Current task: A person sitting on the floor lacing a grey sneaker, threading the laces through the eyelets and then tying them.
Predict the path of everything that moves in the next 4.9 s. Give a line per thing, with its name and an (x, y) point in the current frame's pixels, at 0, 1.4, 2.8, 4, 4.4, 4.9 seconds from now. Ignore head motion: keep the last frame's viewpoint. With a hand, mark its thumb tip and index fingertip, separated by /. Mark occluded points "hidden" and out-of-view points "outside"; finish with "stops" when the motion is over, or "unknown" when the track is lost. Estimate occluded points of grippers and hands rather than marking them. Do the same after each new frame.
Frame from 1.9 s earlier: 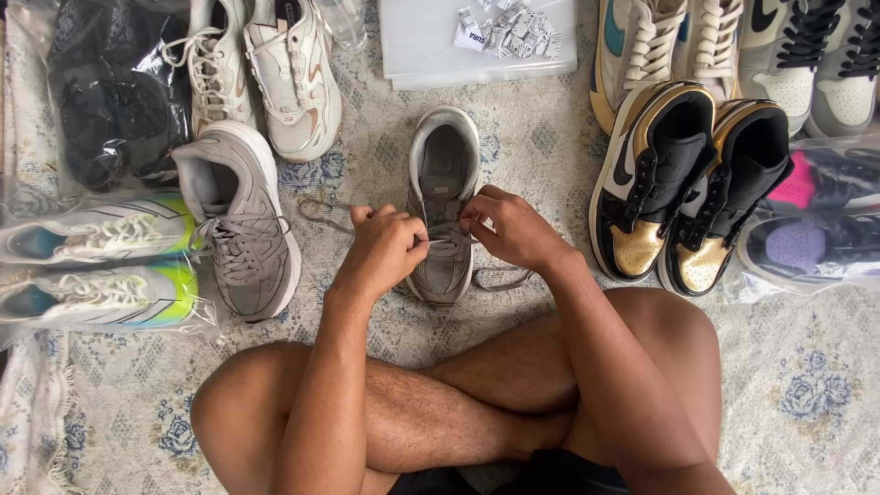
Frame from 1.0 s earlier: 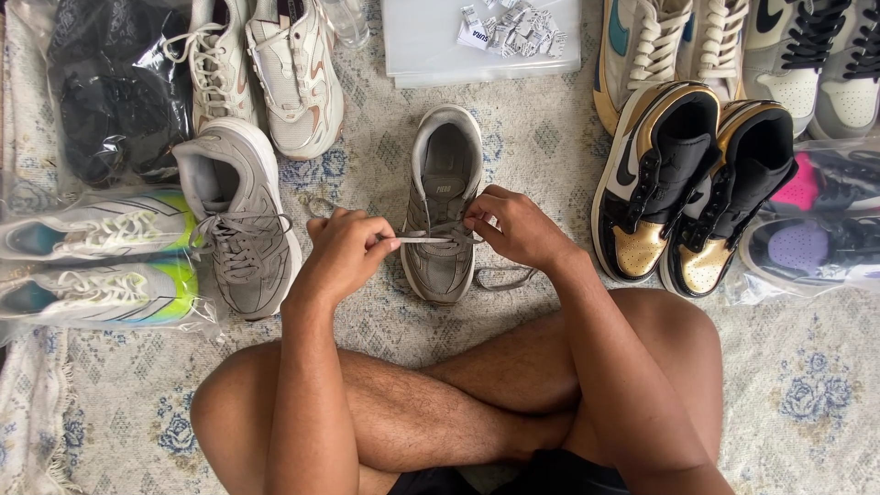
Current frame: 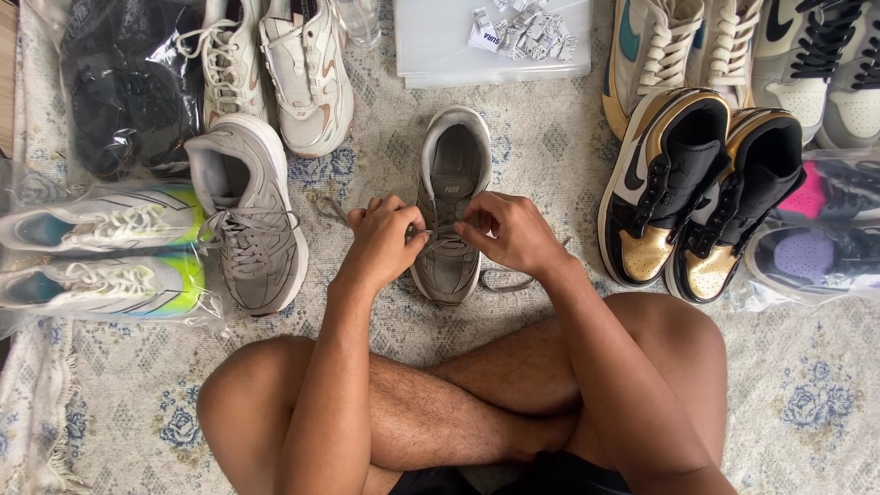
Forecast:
left hand: (422, 240)/(417, 233) (434, 230)/(425, 222) (443, 252)/(439, 232) (442, 234)/(442, 232) (444, 236)/(445, 234) (432, 242)/(427, 238)
right hand: (464, 230)/(468, 221) (478, 231)/(476, 224) (477, 230)/(466, 224) (466, 242)/(461, 236) (467, 245)/(463, 238) (465, 231)/(458, 218)

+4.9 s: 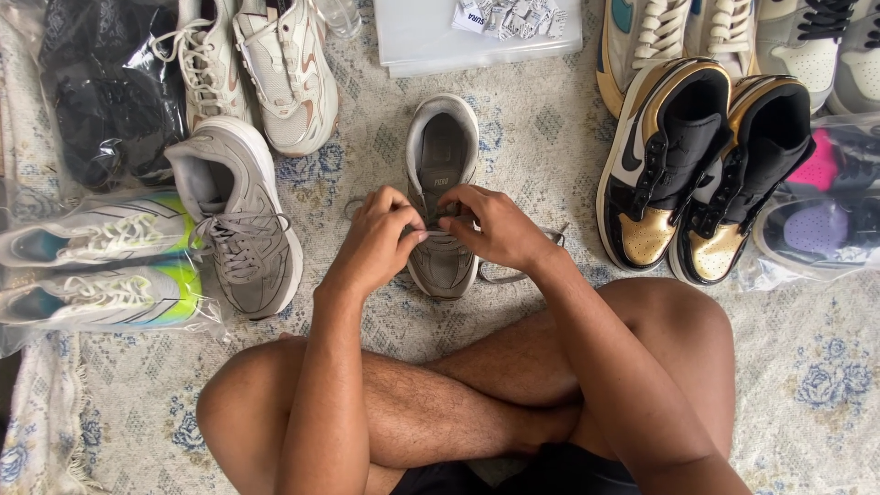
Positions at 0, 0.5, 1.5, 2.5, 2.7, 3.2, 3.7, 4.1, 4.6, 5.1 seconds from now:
grey shoelace: (440, 234) (444, 234) (452, 232) (468, 227) (456, 227) (431, 233) (431, 231) stops
left hand: (419, 237)/(414, 234) (424, 243)/(423, 249) (422, 240)/(424, 239) (430, 246)/(428, 244) (424, 221)/(417, 230) (428, 233)/(418, 229) (424, 227)/(419, 227) (427, 228)/(417, 229) (424, 227)/(417, 224) (414, 230)/(432, 189)
right hand: (451, 225)/(443, 212) (463, 226)/(454, 218) (487, 224)/(478, 219) (534, 188)/(534, 176) (483, 186)/(484, 179) (437, 222)/(446, 221) stops

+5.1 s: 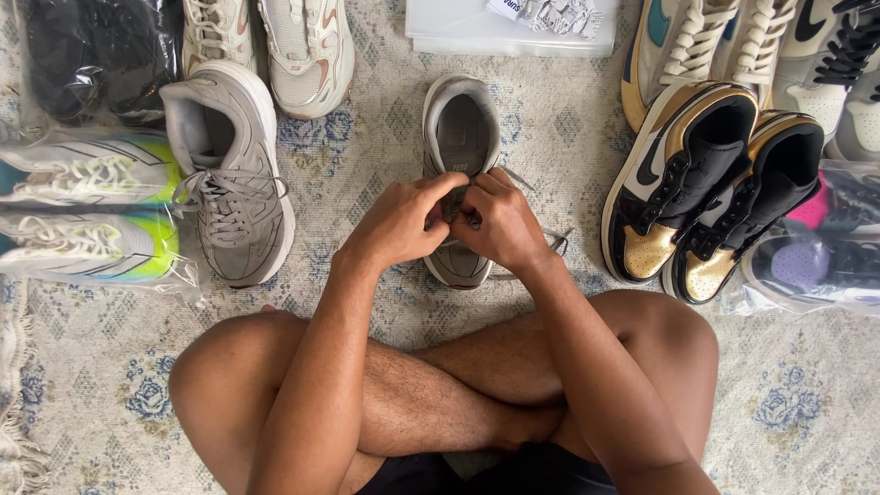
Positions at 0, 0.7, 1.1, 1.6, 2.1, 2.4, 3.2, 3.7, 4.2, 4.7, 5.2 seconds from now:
grey shoelace: (455, 217) (458, 218) (468, 213) stops
left hand: (438, 221)/(464, 180) (428, 226)/(458, 183) (432, 227)/(454, 190) (464, 233)/(464, 214) (457, 224)/(458, 217) (457, 213)/(454, 208) (462, 221)/(453, 218) (473, 224)/(464, 219) (471, 216)/(459, 215) (464, 223)/(453, 224) (447, 221)/(444, 220)
right hand: (457, 220)/(471, 216) (472, 212)/(478, 212) (510, 190)/(513, 190) (484, 220)/(489, 223) (472, 190)/(484, 194) (470, 188)/(478, 189) (475, 176)/(488, 191) (471, 178)/(482, 192) (470, 182)/(479, 196) (477, 189)/(485, 203) (498, 221)/(516, 228)

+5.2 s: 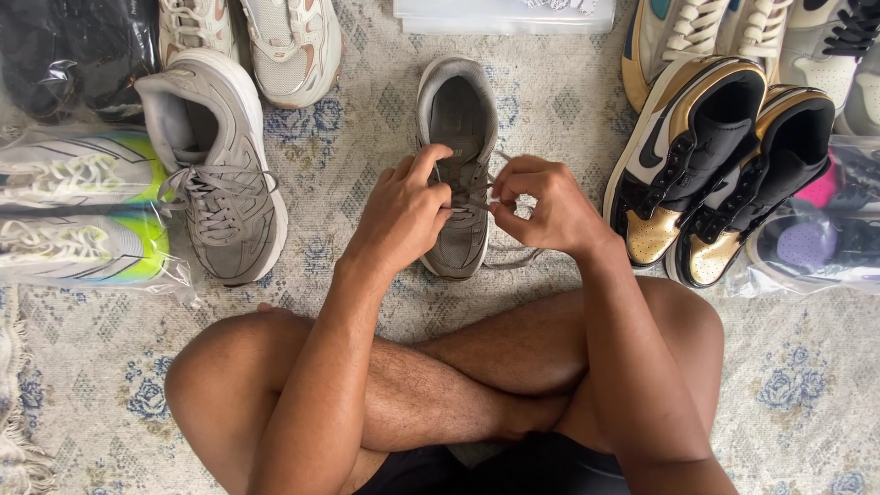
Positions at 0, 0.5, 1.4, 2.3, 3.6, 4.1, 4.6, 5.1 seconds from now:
grey shoelace: (466, 206) (457, 206) (454, 218) (455, 220) (451, 211) (455, 208) (459, 211) (461, 217)
left hand: (443, 210)/(439, 208) (436, 206)/(434, 200) (443, 223)/(434, 220) (444, 228)/(439, 227) (427, 217)/(428, 215) (420, 218)/(414, 203) (454, 219)/(433, 192) (435, 205)/(429, 204)
right hand: (496, 209)/(515, 216) (472, 206)/(470, 192) (462, 229)/(452, 220) (470, 234)/(464, 231) (462, 229)/(461, 231) (480, 216)/(476, 215) (478, 223)/(473, 226) (477, 200)/(477, 204)

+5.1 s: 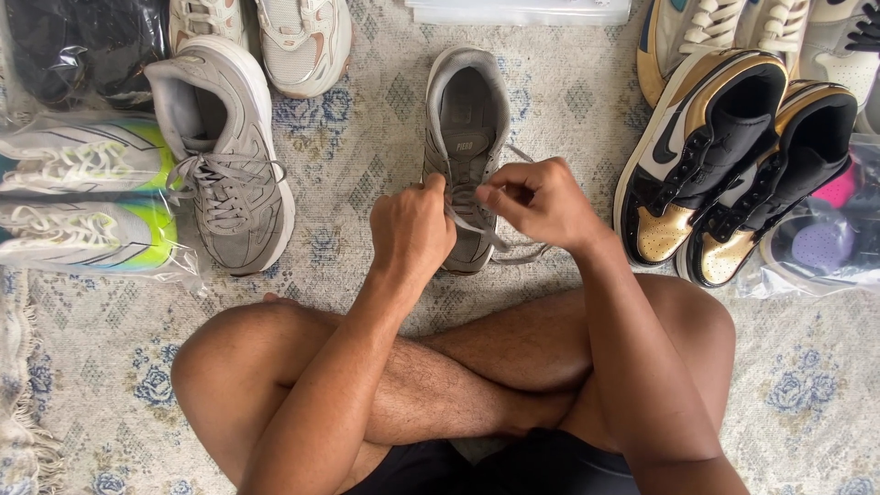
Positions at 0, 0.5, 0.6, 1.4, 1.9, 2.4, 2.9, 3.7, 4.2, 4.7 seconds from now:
grey shoelace: (469, 210) (469, 205) (469, 204) (472, 203) (479, 200) (492, 200) (469, 206) stops
left hand: (443, 198)/(436, 197) (433, 192)/(425, 202) (436, 195)/(429, 201) (436, 193)/(443, 177) (430, 209)/(458, 189) (430, 205)/(455, 191) (446, 215)/(454, 190) (434, 199)/(448, 137) stops
right hand: (486, 193)/(485, 197) (493, 201)/(502, 192) (494, 200)/(501, 197) (503, 197)/(514, 193) (514, 194)/(524, 191) (554, 186)/(566, 191) (476, 187)/(478, 174) (461, 194)/(467, 200) (461, 199)/(470, 203) (475, 200)/(479, 209)

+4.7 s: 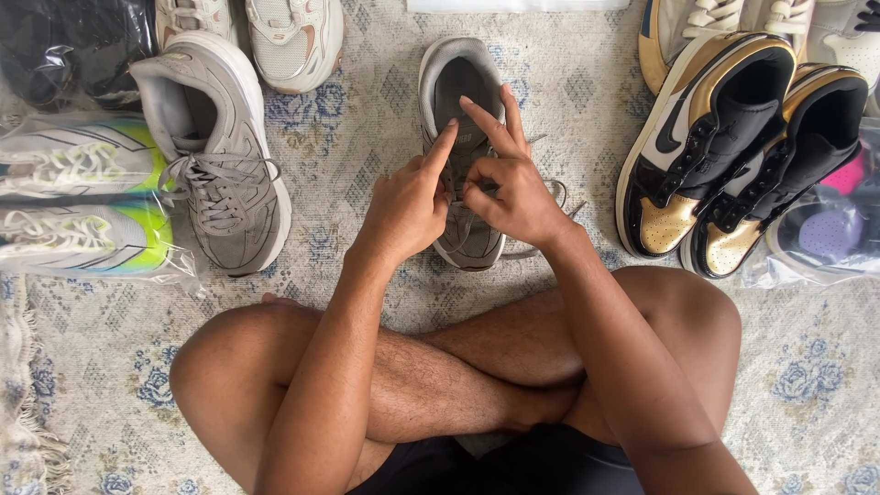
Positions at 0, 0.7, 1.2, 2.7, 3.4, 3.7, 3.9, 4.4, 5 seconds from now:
grey shoelace: (461, 201) (461, 199) (461, 200) (467, 192) (465, 191) (467, 190) (471, 192) (488, 194) (498, 191)
left hand: (432, 194)/(448, 122) (438, 198)/(452, 127) (443, 196)/(457, 138) (451, 206)/(455, 175) (440, 183)/(459, 175) (443, 184)/(461, 176) (443, 185)/(461, 178) (444, 186)/(463, 181) (446, 194)/(468, 174)
right hand: (472, 192)/(476, 202) (469, 191)/(470, 191) (470, 187)/(469, 189) (478, 185)/(481, 189) (486, 185)/(485, 193) (487, 189)/(486, 196) (493, 194)/(488, 198) (524, 187)/(515, 183) (540, 175)/(541, 172)

